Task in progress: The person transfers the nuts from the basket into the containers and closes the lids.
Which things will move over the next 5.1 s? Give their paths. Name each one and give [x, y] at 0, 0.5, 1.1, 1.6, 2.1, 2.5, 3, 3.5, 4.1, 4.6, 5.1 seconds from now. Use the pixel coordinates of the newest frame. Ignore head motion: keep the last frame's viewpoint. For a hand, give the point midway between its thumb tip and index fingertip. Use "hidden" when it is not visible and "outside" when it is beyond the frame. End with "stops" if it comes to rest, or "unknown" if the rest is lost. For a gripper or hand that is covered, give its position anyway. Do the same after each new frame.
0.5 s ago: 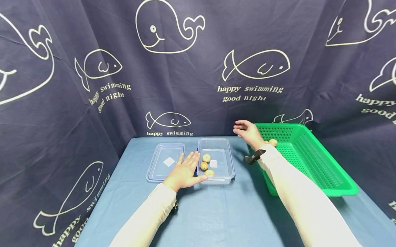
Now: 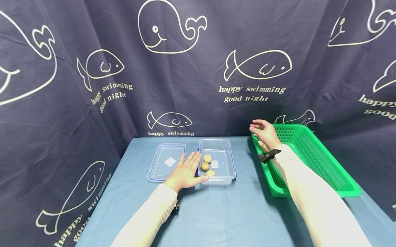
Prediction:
pale walnut: [274, 143] [274, 143] [274, 143] [274, 143] [274, 144] [274, 141] [269, 136] [264, 133] [259, 131] [253, 131] [243, 134]
right hand: [256, 124] [267, 126] [275, 132] [277, 137] [278, 141] [278, 138] [272, 133] [268, 131] [263, 128] [256, 128] [246, 131]

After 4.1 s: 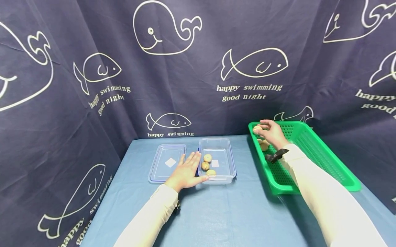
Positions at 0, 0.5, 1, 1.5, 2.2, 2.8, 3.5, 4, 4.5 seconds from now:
pale walnut: [257, 130] [251, 130] [241, 133] [234, 136] [226, 141] [219, 147] [214, 154] [214, 155] [227, 175]
right hand: [261, 126] [254, 126] [245, 129] [238, 132] [231, 138] [223, 145] [219, 151] stops

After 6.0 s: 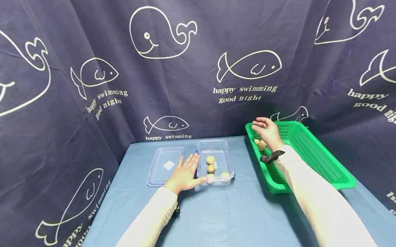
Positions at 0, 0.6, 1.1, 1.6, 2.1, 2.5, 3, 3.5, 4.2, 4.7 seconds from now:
pale walnut: [263, 143] [263, 143] [263, 143] [263, 142] [262, 143] [263, 143] [264, 143] [263, 140] [260, 135] [257, 133]
right hand: [258, 122] [266, 127] [267, 134] [266, 138] [266, 140] [267, 141] [267, 140] [268, 136] [264, 132] [262, 130]

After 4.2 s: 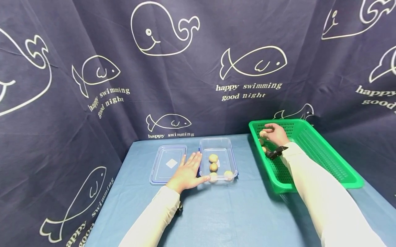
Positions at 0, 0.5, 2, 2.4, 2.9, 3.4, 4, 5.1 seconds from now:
pale walnut: [264, 134] [261, 132] [244, 134] [238, 138] [232, 143] [227, 150] [221, 171] [221, 171]
right hand: [268, 130] [265, 128] [248, 130] [242, 133] [236, 140] [230, 146] [239, 139] [267, 133]

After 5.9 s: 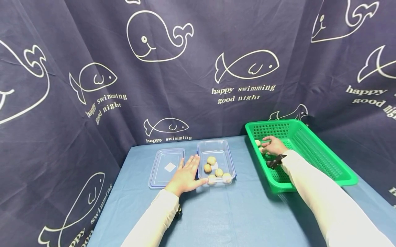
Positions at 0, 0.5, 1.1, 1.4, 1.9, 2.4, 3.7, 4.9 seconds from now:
pale walnut: [262, 150] [262, 149] [259, 142] [258, 138] [255, 134] [247, 136] [227, 150] [223, 160]
right hand: [266, 145] [267, 147] [264, 139] [263, 134] [260, 130] [252, 132] [232, 148] [228, 158]

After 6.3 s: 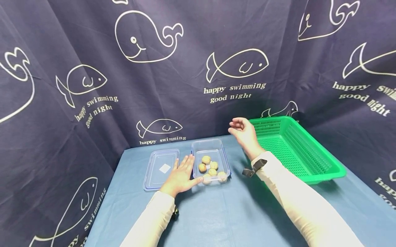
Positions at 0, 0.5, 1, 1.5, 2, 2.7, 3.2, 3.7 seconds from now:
right hand: [235, 125] [247, 118] [254, 123] [258, 131] [255, 136] [254, 139] [254, 140] [257, 136]

